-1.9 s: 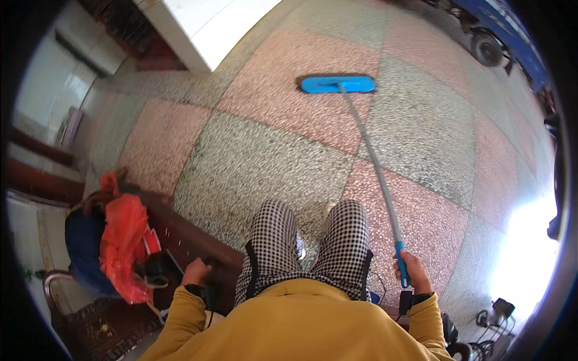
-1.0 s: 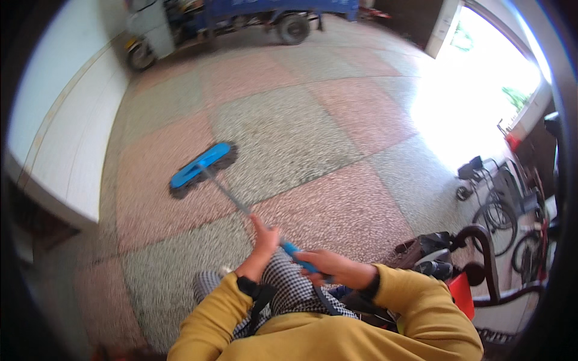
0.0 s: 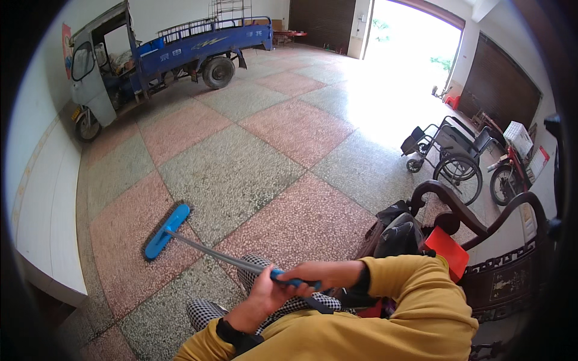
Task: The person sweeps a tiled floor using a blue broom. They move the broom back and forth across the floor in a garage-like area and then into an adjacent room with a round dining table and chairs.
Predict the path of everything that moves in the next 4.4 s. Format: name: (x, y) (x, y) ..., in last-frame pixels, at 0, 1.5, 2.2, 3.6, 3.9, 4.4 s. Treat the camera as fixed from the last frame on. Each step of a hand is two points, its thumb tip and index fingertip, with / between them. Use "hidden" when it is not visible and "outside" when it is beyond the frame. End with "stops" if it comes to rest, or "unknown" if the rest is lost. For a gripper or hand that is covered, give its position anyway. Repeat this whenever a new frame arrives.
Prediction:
blue broom with metal handle: (217, 255) (217, 239) (178, 214) (180, 237) (147, 225) (152, 261)
left hand: (271, 266)/(291, 275) (262, 256)/(270, 258) (194, 234)/(202, 239) (209, 250)/(216, 263) (159, 245)/(164, 243) (172, 301)/(183, 303)
right hand: (279, 275)/(289, 286) (282, 264)/(283, 275) (205, 239)/(205, 248) (226, 259)/(237, 271) (166, 253)/(171, 262) (178, 301)/(187, 316)

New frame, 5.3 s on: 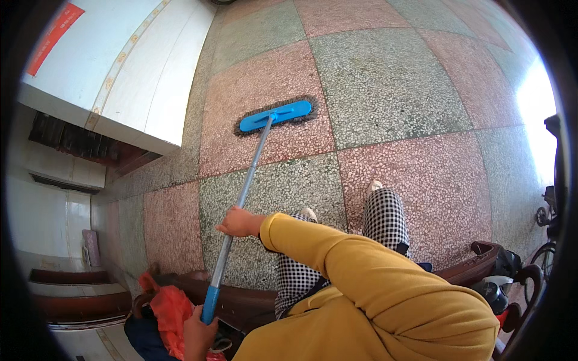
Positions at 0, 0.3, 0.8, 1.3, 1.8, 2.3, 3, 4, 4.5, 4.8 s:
blue broom with metal handle: (245, 193) (253, 186) (347, 172) (484, 193) (471, 181) (323, 169) (291, 140) (482, 206) (508, 205) (459, 213)
left hand: (216, 320)/(205, 312) (207, 317)/(201, 306) (202, 283)/(203, 264) (428, 214)/(430, 202) (408, 186)/(405, 168) (245, 261)/(236, 247) (276, 227)/(267, 219) (404, 226)/(406, 206) (463, 230)/(462, 218) (347, 246)/(353, 225)
right hand: (220, 231)/(230, 229) (227, 223)/(230, 222) (290, 188)/(300, 193) (468, 189)/(473, 189) (457, 168)/(452, 165) (311, 172)/(305, 174) (275, 161)/(271, 167) (438, 195)/(426, 194) (482, 201)/(475, 202) (441, 195)/(432, 196)

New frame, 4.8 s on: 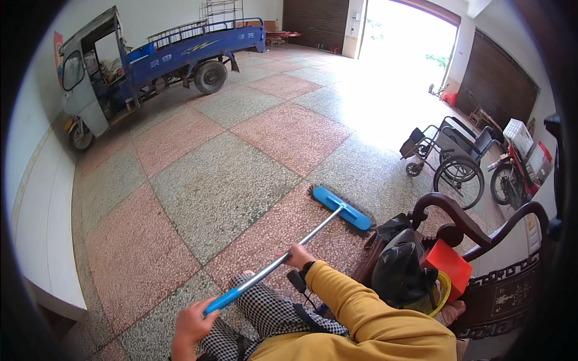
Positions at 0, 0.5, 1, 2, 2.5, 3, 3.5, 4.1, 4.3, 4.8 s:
blue broom with metal handle: (300, 244) (184, 263) (179, 226) (240, 257) (162, 257) (114, 278) (135, 333) (169, 339) (155, 336) (136, 360)
left hand: (218, 314)/(213, 300) (158, 358)/(149, 348) (212, 274)/(213, 270) (254, 248)/(256, 251) (183, 241)/(188, 243) (125, 271)/(129, 273) (149, 322)/(154, 321) (180, 311)/(190, 303) (160, 334)/(167, 331) (142, 357)/(150, 359)
right hand: (289, 244)/(283, 250) (178, 272)/(181, 276) (206, 271)/(203, 265) (352, 267)/(328, 244) (231, 241)/(213, 225) (145, 278)/(136, 270) (179, 310)/(163, 308) (204, 262)/(200, 253) (177, 304)/(169, 294) (177, 358)/(178, 358)

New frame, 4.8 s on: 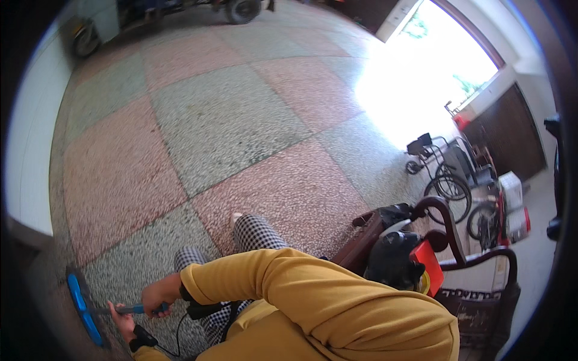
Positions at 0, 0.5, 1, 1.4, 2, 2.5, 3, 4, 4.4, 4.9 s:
blue broom with metal handle: (107, 311) (202, 248) (248, 203) (180, 177) (144, 175) (245, 230) (248, 212) (190, 155) (238, 208) (230, 203)
left hand: (110, 302)/(117, 306) (204, 237)/(205, 240) (259, 199)/(262, 203) (182, 177)/(184, 183) (172, 190)/(173, 196) (271, 236)/(276, 242) (274, 226)/(278, 233) (205, 175)/(206, 182) (257, 218)/(260, 226) (247, 213)/(247, 216)
right hand: (160, 315)/(161, 314) (302, 245)/(288, 242) (352, 219)/(337, 219) (235, 195)/(238, 204) (181, 205)/(190, 217) (335, 274)/(329, 284) (326, 264)/(317, 274) (228, 206)/(227, 217) (307, 262)/(299, 271) (297, 255)/(291, 266)

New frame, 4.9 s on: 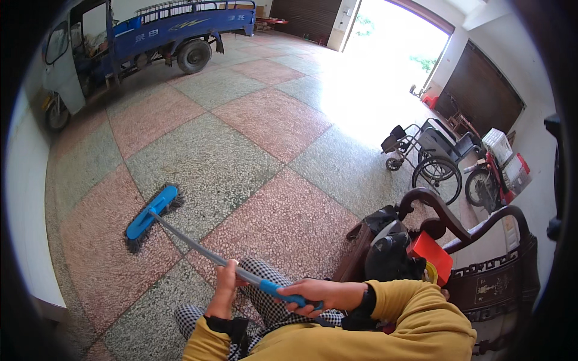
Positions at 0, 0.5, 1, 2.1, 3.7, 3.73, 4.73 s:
blue broom with metal handle: (211, 256) (149, 209) (152, 248) (135, 276) (252, 243) (251, 246) (303, 207)
left hand: (232, 260)/(234, 262) (159, 222)/(168, 231) (176, 299)/(189, 308) outside (164, 309)/(158, 293) (160, 314)/(153, 298) (267, 259)/(259, 253)
right hand: (280, 290)/(279, 301) (170, 237)/(172, 246) (184, 304)/(184, 312) (129, 291)/(129, 295) (234, 246)/(230, 249) (233, 250)/(228, 253) (290, 218)/(286, 223)

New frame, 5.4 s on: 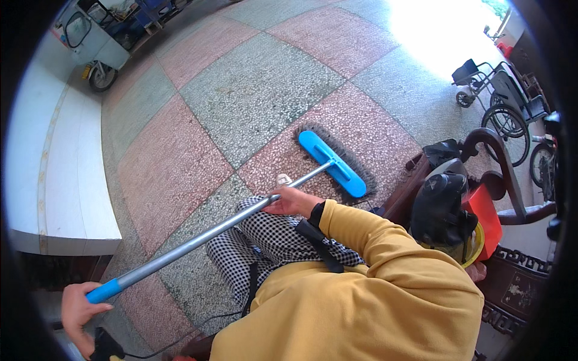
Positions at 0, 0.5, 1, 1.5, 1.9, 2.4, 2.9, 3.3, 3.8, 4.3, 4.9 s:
blue broom with metal handle: (237, 219) (284, 172) (352, 110) (272, 186) (261, 175) (272, 85) (206, 187) (176, 244) (154, 171) (164, 124) (179, 225)
left hand: (110, 312)/(100, 292) (188, 255)/(178, 240) (312, 153)/(305, 151) (172, 277)/(165, 269) (197, 290)/(187, 285) (259, 132)/(252, 137) (139, 289)/(140, 286) outside (151, 235)/(152, 240) (167, 168)/(169, 179) (217, 338)/(223, 340)
right hand: (272, 191)/(269, 200) (309, 156)/(307, 159) (326, 145)/(319, 147) (282, 168)/(279, 177) (268, 158)/(267, 162) (264, 121)/(260, 126) (215, 180)/(214, 185) (181, 260)/(183, 264) (187, 176)/(187, 178) (242, 156)/(240, 158) (194, 239)/(202, 243)

